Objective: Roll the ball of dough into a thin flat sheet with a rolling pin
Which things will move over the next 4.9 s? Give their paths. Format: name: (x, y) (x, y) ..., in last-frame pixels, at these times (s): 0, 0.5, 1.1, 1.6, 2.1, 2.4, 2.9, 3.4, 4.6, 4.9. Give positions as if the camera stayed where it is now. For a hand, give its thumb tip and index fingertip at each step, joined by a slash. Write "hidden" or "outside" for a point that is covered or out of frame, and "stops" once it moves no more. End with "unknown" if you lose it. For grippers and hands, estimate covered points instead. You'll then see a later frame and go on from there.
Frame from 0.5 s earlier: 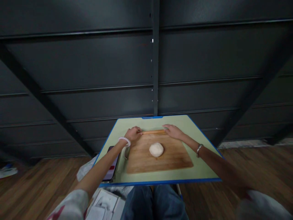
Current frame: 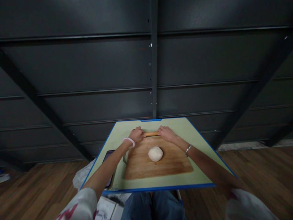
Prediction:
wooden rolling pin: (152, 134) (154, 144) (154, 148) (156, 158) (155, 150) (154, 146) (154, 145) (153, 151) (155, 160) (155, 157)
left hand: (144, 135)/(143, 135) (147, 147)/(144, 144) (145, 154)/(145, 147) (145, 166)/(148, 157) (150, 156)/(146, 144) (149, 145)/(148, 142) (148, 143)/(147, 140) (146, 154)/(147, 147) (147, 174)/(147, 158) (145, 170)/(146, 155)
right hand: (160, 133)/(159, 132) (164, 144)/(164, 141) (164, 151)/(161, 146) (169, 161)/(164, 155) (166, 153)/(160, 147) (161, 143)/(157, 140) (161, 142)/(159, 140) (163, 151)/(159, 143) (170, 164)/(163, 158) (166, 162)/(161, 155)

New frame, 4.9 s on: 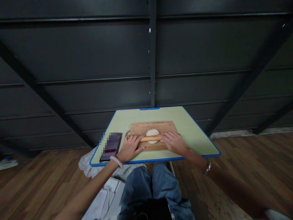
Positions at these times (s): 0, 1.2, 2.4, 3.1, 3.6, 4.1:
wooden rolling pin: (152, 138) (152, 134) (153, 140) (154, 145) (154, 141) (152, 135)
left hand: (144, 147)/(144, 136) (148, 131)/(148, 129) (150, 145)/(150, 134) (147, 156)/(151, 144) (148, 147)/(148, 135) (150, 136)/(146, 128)
right hand: (162, 141)/(158, 136) (158, 132)/(155, 124) (163, 143)/(158, 134) (171, 149)/(160, 142) (171, 142)/(159, 136) (159, 133)/(157, 127)

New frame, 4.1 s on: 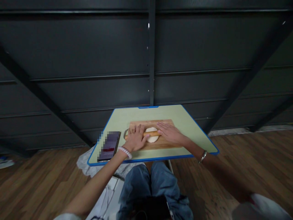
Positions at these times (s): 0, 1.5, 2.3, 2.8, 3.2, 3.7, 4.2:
wooden rolling pin: (151, 134) (151, 135) (151, 137) (150, 132) stops
left hand: (149, 135)/(145, 127) (145, 135)/(143, 128) (148, 140)/(144, 132) (144, 130)/(143, 127) (146, 126)/(144, 121) (145, 120)/(141, 117) (145, 125)/(142, 119)
right hand: (158, 131)/(156, 125) (159, 133)/(157, 124) (160, 138)/(158, 128) (156, 128)/(155, 121) (156, 123)/(154, 120) (156, 120)/(156, 117) (159, 124)/(158, 119)

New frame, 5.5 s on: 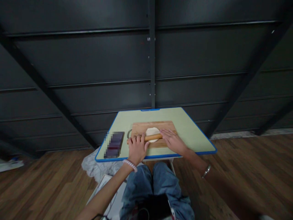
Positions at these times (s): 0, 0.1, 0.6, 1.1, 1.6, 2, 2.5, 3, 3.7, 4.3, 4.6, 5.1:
wooden rolling pin: (152, 137) (152, 136) (150, 134) (149, 131) (150, 130) (150, 134) (155, 124) (162, 117) stops
piece of white dough: (153, 134) (154, 135) (153, 135) (153, 135) (153, 135) (152, 134) (153, 134) (154, 133) (154, 132) (154, 131) (153, 127) (146, 124)
left hand: (149, 142)/(144, 134) (149, 140)/(144, 132) (147, 134)/(143, 130) (144, 126)/(143, 125) (144, 126)/(143, 123) (146, 137)/(145, 128) (152, 147)/(156, 140) (159, 140)/(159, 132) (155, 127)/(156, 130) (154, 134)/(157, 131) (154, 126)/(154, 127) (145, 120)/(147, 120)
right hand: (164, 138)/(159, 132) (163, 135)/(158, 131) (157, 129)/(156, 125) (154, 124)/(153, 122) (155, 125)/(154, 123) (157, 135)/(159, 131) (167, 132)/(166, 135) (166, 121)/(164, 125) stops

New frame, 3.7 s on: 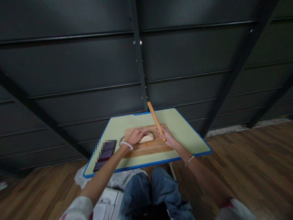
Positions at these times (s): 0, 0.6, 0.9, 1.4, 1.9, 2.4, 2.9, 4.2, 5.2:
piece of white dough: (147, 137) (148, 136) (147, 132) (139, 129) (137, 133) (150, 138) (149, 138) (150, 138) (147, 137)
left hand: (148, 132)/(150, 135) (147, 139)/(151, 135) (147, 131)/(148, 131) (138, 125)/(140, 125) (139, 132)/(138, 129) (153, 136)/(153, 134) (148, 137)/(148, 131) (157, 142)/(157, 141) (159, 141)/(159, 133)

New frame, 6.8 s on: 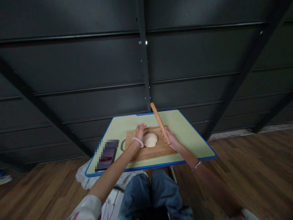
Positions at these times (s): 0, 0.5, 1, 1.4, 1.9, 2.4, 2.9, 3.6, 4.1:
wooden rolling pin: (161, 123) (150, 136) (149, 144) (149, 142) (150, 137) (149, 135) (149, 137) (149, 143) (149, 143)
left hand: (144, 124)/(146, 122) (145, 129)/(145, 122) (146, 144)/(146, 138) (149, 142)/(145, 132) (148, 133)/(145, 126) (146, 129)/(146, 129) (143, 132)/(141, 126) (144, 142)/(141, 137) (147, 144)/(143, 135)
right hand: (164, 127)/(161, 131) (157, 140)/(153, 137) (158, 143)/(156, 133) (156, 137)/(154, 130) (153, 130)/(152, 127) (151, 126)/(152, 124) (155, 128)/(155, 123) (159, 140)/(156, 133) (158, 139)/(156, 132)

